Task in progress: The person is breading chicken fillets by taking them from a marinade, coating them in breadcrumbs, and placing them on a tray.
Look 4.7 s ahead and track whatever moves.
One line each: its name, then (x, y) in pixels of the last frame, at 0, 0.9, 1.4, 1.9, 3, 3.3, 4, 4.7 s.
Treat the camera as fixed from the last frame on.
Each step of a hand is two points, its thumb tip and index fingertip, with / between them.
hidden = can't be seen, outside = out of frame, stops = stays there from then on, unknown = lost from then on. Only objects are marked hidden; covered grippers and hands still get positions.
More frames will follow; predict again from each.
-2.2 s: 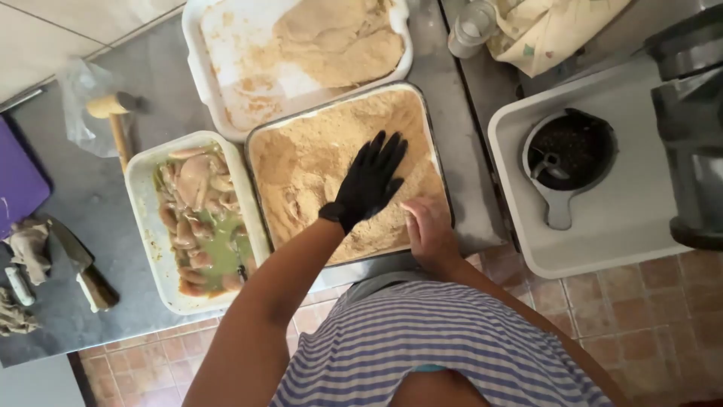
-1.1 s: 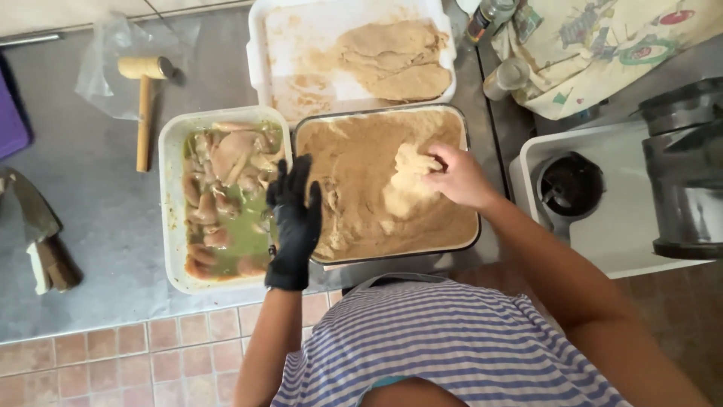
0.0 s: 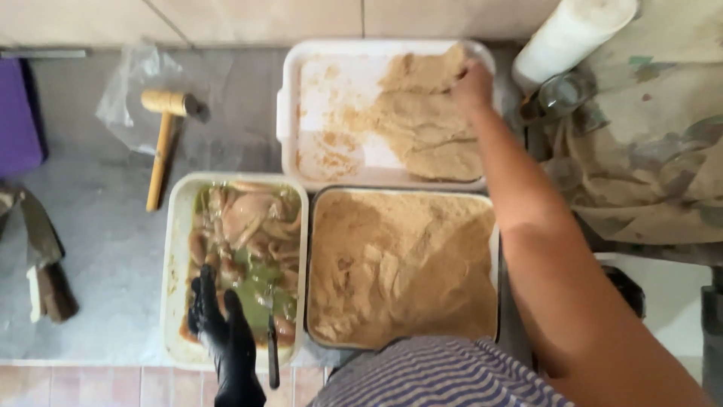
breaded chicken fillet: (345, 277) (343, 282) (374, 312) (399, 322) hidden hidden (410, 269) (433, 291)
left hand: (228, 291)/(207, 267) (246, 332)/(217, 314) (262, 328)/(239, 306) (313, 328)/(300, 299) (451, 258)/(455, 224) (448, 266)/(460, 223) (348, 294)/(337, 268) (343, 304)/(339, 279)
right hand: (458, 78)/(457, 76) (334, 271)/(349, 239) (379, 288)/(390, 285) (392, 318)/(398, 308) (461, 315)/(454, 300) (467, 288)/(461, 273) (417, 286)/(420, 266) (342, 318)/(342, 303)

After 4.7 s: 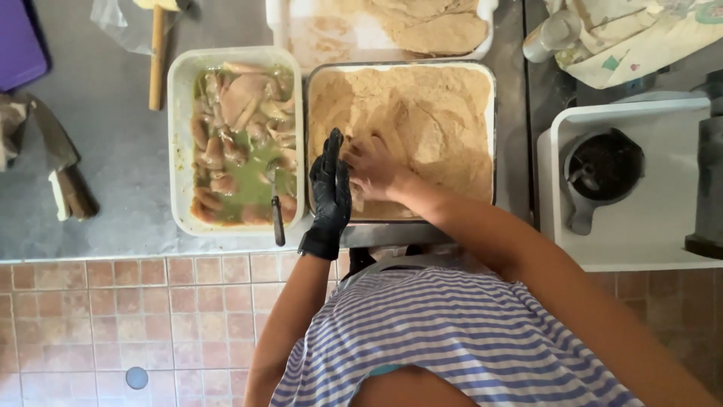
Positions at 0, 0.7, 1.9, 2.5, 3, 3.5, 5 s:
breaded chicken fillet: (429, 138) hidden hidden (433, 106) (422, 158) hidden hidden
left hand: (344, 159)/(338, 132) (456, 110)/(473, 88) (426, 142)/(426, 101) (348, 153)/(338, 118) (339, 166)/(328, 134) (401, 134)/(402, 103) (417, 145)/(424, 112)
right hand: (345, 188)/(344, 171) (469, 171)/(458, 149) (441, 101)/(452, 95) (432, 120)/(446, 120) (432, 140)/(432, 131) (416, 125)/(413, 106) (433, 106)/(441, 100)

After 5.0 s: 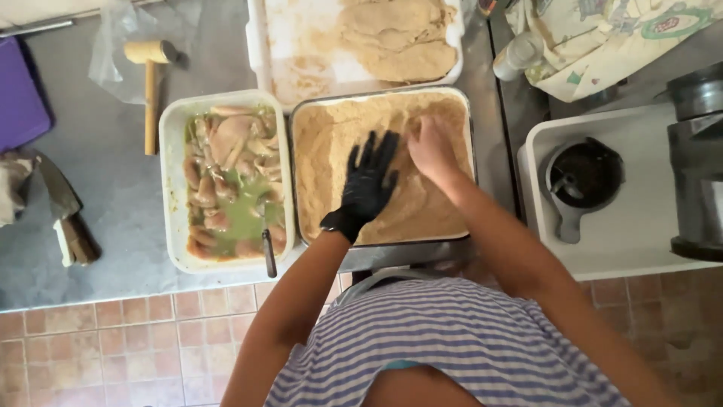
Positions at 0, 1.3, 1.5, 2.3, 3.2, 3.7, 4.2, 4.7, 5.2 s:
breaded chicken fillet: hidden (398, 156) hidden hidden hidden hidden (399, 162) (419, 91) outside
left hand: (395, 172)/(398, 141) (332, 189)/(324, 163) (358, 166)/(357, 140) (423, 158)/(426, 124) (396, 150)/(392, 118) (263, 170)/(291, 144) (194, 213)/(212, 182) (157, 239)/(180, 207) (156, 227)/(174, 204)
right hand: (408, 134)/(415, 128) (397, 164)/(399, 151) (388, 144)/(378, 123) (444, 206)/(432, 192) (379, 181)/(383, 140) (363, 211)/(365, 182) (388, 161)/(391, 146) (424, 72)/(432, 57) outside

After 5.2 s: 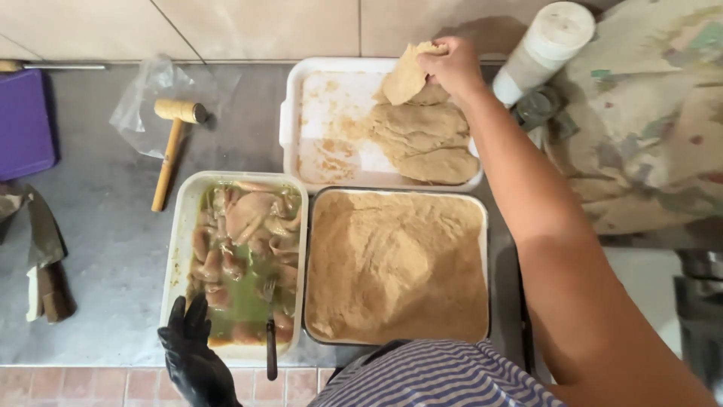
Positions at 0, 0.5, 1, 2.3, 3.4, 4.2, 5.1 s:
dark-handled metal fork: (271, 332) (271, 332) (245, 309) (199, 311) hidden (189, 300) (176, 321)
breaded chicken fillet: (407, 75) (409, 89) stops
large raw chicken fillet: hidden hidden hidden hidden hidden (221, 246) (209, 263)
small raw chicken strip: hidden hidden hidden (231, 288) hidden (210, 265) (198, 284)
left hand: (160, 338)/(181, 302) (276, 325)/(259, 329) (238, 329)/(234, 315) (192, 334)/(198, 325) (246, 301)/(238, 299) (187, 314)/(195, 305) (174, 341)/(183, 328)
right hand: (419, 57)/(429, 44) (454, 88)/(460, 91) (408, 208)/(403, 193) (397, 295)/(392, 291) (397, 319)/(392, 315) (420, 313)/(417, 299) (356, 317)/(355, 313)

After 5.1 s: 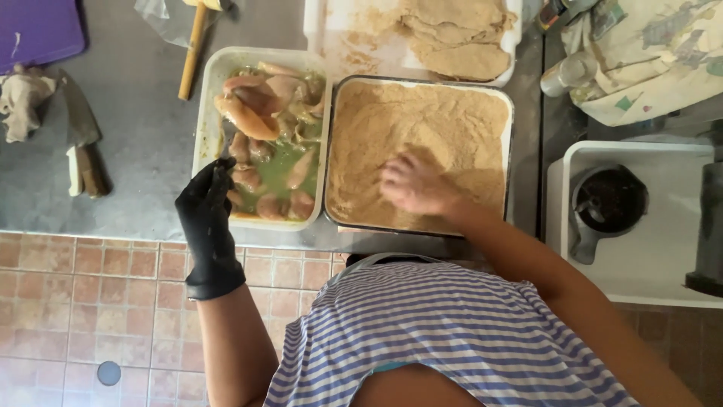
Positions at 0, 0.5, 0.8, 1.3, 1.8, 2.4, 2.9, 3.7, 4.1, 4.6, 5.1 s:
dark-handled metal fork: (225, 151) (223, 156) (223, 160) (220, 161) (217, 167) (220, 169) (218, 171) (347, 139) (348, 177) (362, 181) (351, 150)
large raw chicken fillet: (255, 97) (250, 100) (251, 100) (247, 102) (243, 106) (243, 110) (246, 109) (386, 98) (412, 128) (408, 126) (423, 128)
small raw chicken strip: (245, 118) (245, 123) (244, 125) (242, 126) (236, 132) (238, 132) (239, 135) (374, 117) (394, 159) (382, 161) (373, 142)
left hand: (224, 167)/(231, 160) (223, 175)/(229, 168) (223, 177)/(228, 169) (223, 179)/(225, 171) (216, 184)/(221, 177) (221, 185)/(223, 176) (216, 186)/(218, 178) (336, 157)/(342, 153) (332, 199)/(336, 197) (352, 195)/(356, 184) (341, 162)/(343, 142)
right hand: (385, 197)/(384, 191) (398, 156)/(396, 138) (453, 113)/(462, 105) (413, 145)/(410, 136) (407, 115)/(410, 112) (401, 152)/(404, 150) (386, 179)/(388, 144) (428, 178)/(433, 156) (427, 137)/(435, 124) (408, 133)/(411, 113) (425, 136)/(430, 131)

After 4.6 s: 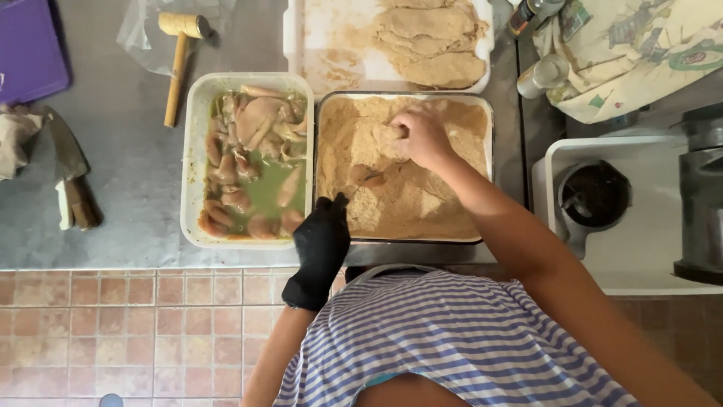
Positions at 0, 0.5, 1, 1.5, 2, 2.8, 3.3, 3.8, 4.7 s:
dark-handled metal fork: (349, 196) (336, 166) (376, 184) (397, 196) (353, 202) (348, 177) (361, 172) (340, 192) (234, 184)
large raw chicken fillet: (391, 138) (405, 140) (398, 174) (398, 174) (397, 176) (411, 158) (403, 173) stops
small raw chicken strip: (367, 175) (357, 157) (357, 160) (357, 160) (357, 160) (357, 160) (357, 161) (364, 184) (343, 175)
left hand: (340, 210)/(343, 199) (327, 178)/(327, 160) (361, 208)/(372, 181) (381, 220)/(396, 196) (341, 222)/(347, 203) (335, 201)/(342, 183) (347, 198)/(354, 175) (324, 221)/(329, 194) (244, 200)/(238, 192)
right hand: (392, 145)/(393, 126) (407, 148)/(411, 143) (421, 201)/(439, 160) (411, 164)/(409, 154) (407, 152)/(408, 149) (417, 180)/(417, 179) (432, 186)/(431, 159) (433, 166)/(435, 145) (397, 166)/(418, 141)

